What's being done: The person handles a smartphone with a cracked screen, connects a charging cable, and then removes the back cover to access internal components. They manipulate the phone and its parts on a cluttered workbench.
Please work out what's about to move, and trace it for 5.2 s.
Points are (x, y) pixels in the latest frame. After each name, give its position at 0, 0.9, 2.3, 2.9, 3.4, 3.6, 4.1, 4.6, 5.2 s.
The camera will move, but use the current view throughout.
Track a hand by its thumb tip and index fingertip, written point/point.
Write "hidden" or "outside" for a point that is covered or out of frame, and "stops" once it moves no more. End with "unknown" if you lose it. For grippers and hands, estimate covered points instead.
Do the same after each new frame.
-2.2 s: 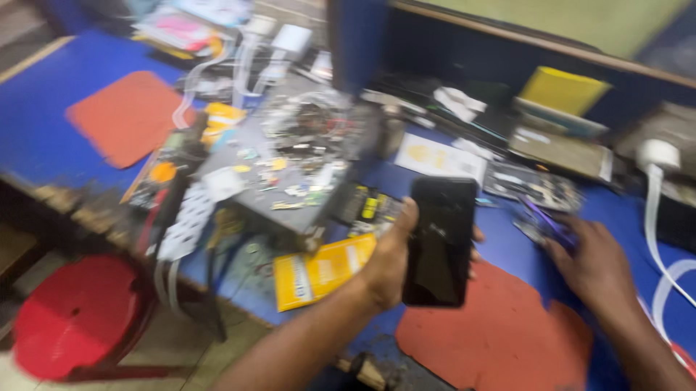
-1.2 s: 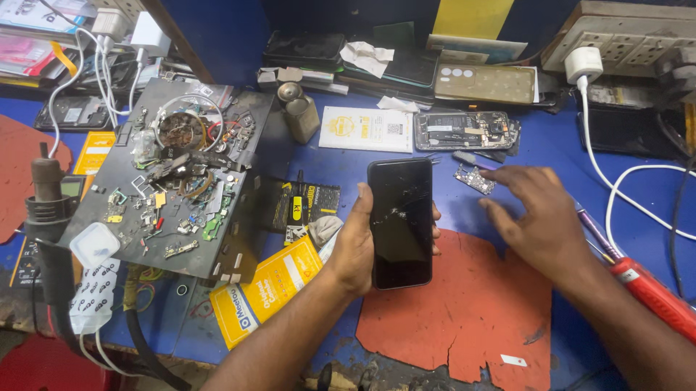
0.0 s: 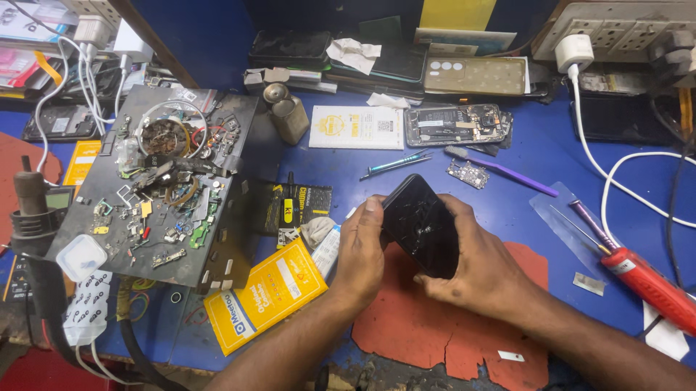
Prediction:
blue smartphone with cracked screen: (422, 225) (419, 239) (476, 201) (416, 200) (414, 202) (414, 201) (404, 196) stops
black phone case: (420, 225) (419, 238) (369, 197) (397, 193) stops
left hand: (371, 200)/(402, 206) (389, 194)/(417, 207) (393, 201)/(393, 184) (408, 216)/(415, 193) (411, 219)/(416, 194) (409, 214)/(415, 193) (380, 194)/(403, 183) stops
right hand: (419, 282)/(435, 195) (439, 274)/(426, 204) (507, 194)/(441, 177) (448, 233)/(454, 180) (447, 232)/(445, 191) (445, 231)/(441, 191) (444, 232)/(436, 195) (442, 239)/(433, 195) (438, 244)/(431, 196)

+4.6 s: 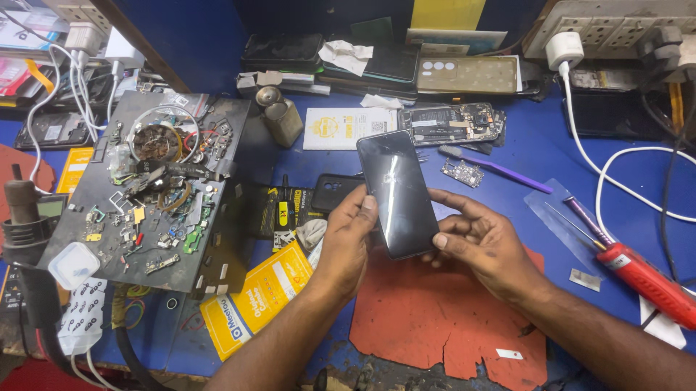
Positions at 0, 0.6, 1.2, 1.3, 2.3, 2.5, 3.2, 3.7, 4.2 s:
blue smartphone with cracked screen: (398, 194) (399, 195) (355, 224) (343, 222) (351, 225) (355, 223) (362, 213) (370, 217) (376, 223)
black charging cable: (566, 376) (566, 376) (566, 376) (566, 376) (583, 331) (590, 320) (579, 283) (569, 288) (539, 302)
red electric glue remover tool: (646, 282) (646, 282) (646, 282) (646, 282) (646, 282) (629, 290) (561, 264) stops
left hand: (373, 195)/(394, 183) (374, 197)/(396, 185) (298, 185)/(362, 173) (291, 185)/(357, 170) (297, 189)/(363, 173) (300, 189)/(368, 168) (298, 185)/(358, 156) (304, 192)/(362, 158) (325, 198)/(383, 177)
right hand: (439, 238)/(429, 195) (435, 244)/(427, 196) (393, 281)/(384, 229) (398, 274)/(385, 229) (540, 381)/(529, 367) (531, 346)/(515, 333) (434, 285)/(425, 290) (430, 281)/(419, 287) (434, 287)/(424, 293)

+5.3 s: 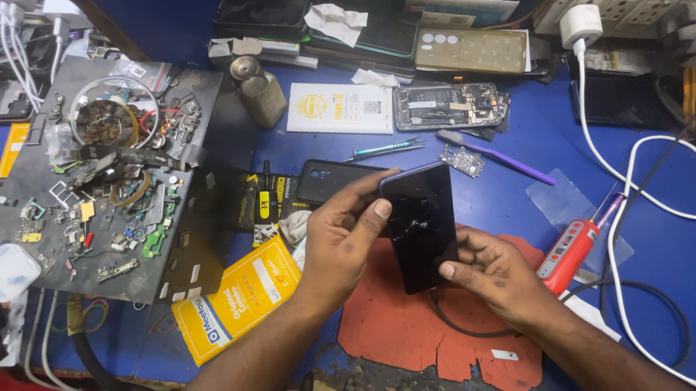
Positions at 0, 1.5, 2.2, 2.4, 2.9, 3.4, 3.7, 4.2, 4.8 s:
blue smartphone with cracked screen: (422, 228) (420, 227) (413, 224) (413, 225) (412, 224) (411, 226) (410, 226) (413, 219) (398, 231)
black charging cable: (489, 335) (489, 334) (486, 335) (486, 336) (485, 335) (484, 336) (484, 336) (480, 333) (580, 313)
left hand: (386, 206)/(394, 175) (383, 205)/(393, 178) (376, 195)/(387, 172) (376, 195)/(386, 172) (374, 195)/(385, 172) (374, 195)/(383, 173) (374, 195)/(383, 173) (383, 207)/(380, 158) (377, 203)/(411, 182)
right hand: (446, 266)/(428, 240) (442, 267)/(426, 247) (441, 266)/(426, 237) (441, 266)/(425, 239) (441, 267)/(424, 239) (439, 267)/(423, 241) (440, 267)/(422, 236) (441, 266)/(426, 234) (425, 298)/(420, 261)

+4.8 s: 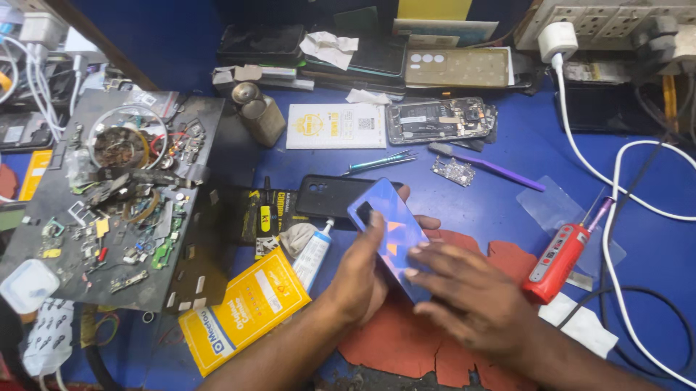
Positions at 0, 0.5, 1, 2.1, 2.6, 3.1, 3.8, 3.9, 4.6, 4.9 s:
blue smartphone with cracked screen: (395, 239) (365, 224) (367, 221) (403, 243) (415, 245) (412, 242) (408, 246) (408, 247) (414, 241) (414, 234)
black charging cable: (573, 313) (483, 328) (490, 326) (561, 311) hidden hidden (496, 358) stops
red electric glue remover tool: (556, 262) (572, 272) (585, 280) stops
left hand: (372, 213)/(406, 192) (295, 195)/(384, 173) (293, 191)/(378, 165) (361, 210)/(416, 203) (421, 271)/(405, 193) (412, 271)/(413, 187) (411, 268)/(425, 203) (411, 268)/(426, 204) (413, 250)/(405, 203) (408, 239)/(388, 178)
right hand: (423, 305)/(417, 268) (507, 281)/(510, 257) (553, 263)/(558, 256) (430, 323)/(441, 269) (429, 313)/(444, 253) (432, 311)/(447, 249) (458, 279)/(467, 243) (459, 278)/(467, 241) (451, 279)/(435, 257) (457, 281)/(439, 244)

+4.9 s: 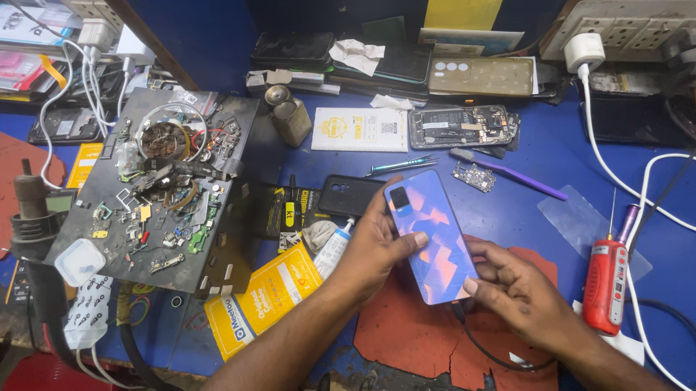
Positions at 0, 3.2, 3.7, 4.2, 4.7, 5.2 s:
blue smartphone with cracked screen: (431, 237) (487, 211) (421, 265) (394, 254) (409, 254) (425, 254)
black charging cable: (508, 365) hidden (503, 377) (495, 358) (510, 361) (513, 364)
red electric glue remover tool: (606, 287) (606, 287) (606, 287) (606, 287) (605, 296) (616, 239)
white charging cable: (648, 197) (648, 197) (648, 197) (648, 197) (648, 197) (643, 173)
left hand: (426, 240)/(407, 181) (431, 197)/(438, 189) (356, 199)/(429, 196) (331, 195)/(400, 189) (349, 196)/(410, 175) (392, 214)/(414, 178)

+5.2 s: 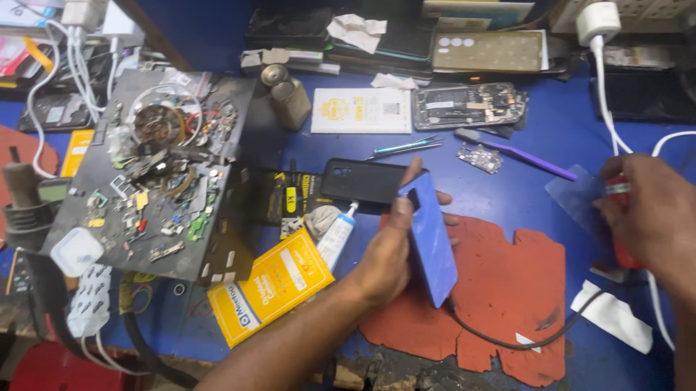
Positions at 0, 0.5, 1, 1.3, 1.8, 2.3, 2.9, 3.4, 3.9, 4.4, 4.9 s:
blue smartphone with cracked screen: (430, 239) (418, 230) (449, 258) (408, 245) (399, 235) (401, 236) (435, 273) (442, 280) (442, 282) (445, 288) (445, 290)
black charging cable: (520, 346) (510, 344) (514, 369) (481, 354) (480, 345) (485, 345) (500, 365) (496, 373) (495, 373) (498, 381) (495, 381)
red electric glue remover tool: (624, 220) (620, 200) (647, 192) stops
black plastic sheet with gold lettering: hidden hidden hidden hidden outside outside (649, 204) (592, 297) (591, 304) (580, 287) (572, 291)
white charging cable: (656, 152) (674, 142) (683, 163) stops
left hand: (396, 198)/(418, 161) (391, 194)/(444, 204) (432, 219)/(470, 227) (384, 207)/(430, 215) (376, 199)/(419, 205) (378, 198)/(425, 209) (408, 222)/(466, 248) (419, 230)/(477, 257) (420, 232)/(477, 263) (427, 236)/(477, 282) (432, 235)/(477, 289)
right hand: (598, 204)/(611, 179) (587, 192)/(599, 164) (530, 226)/(524, 209) (580, 189)/(581, 179) outside outside (559, 223)/(573, 205) (524, 266)/(530, 235) (524, 262)/(526, 233) (508, 259)/(514, 240) (512, 273)/(510, 242)

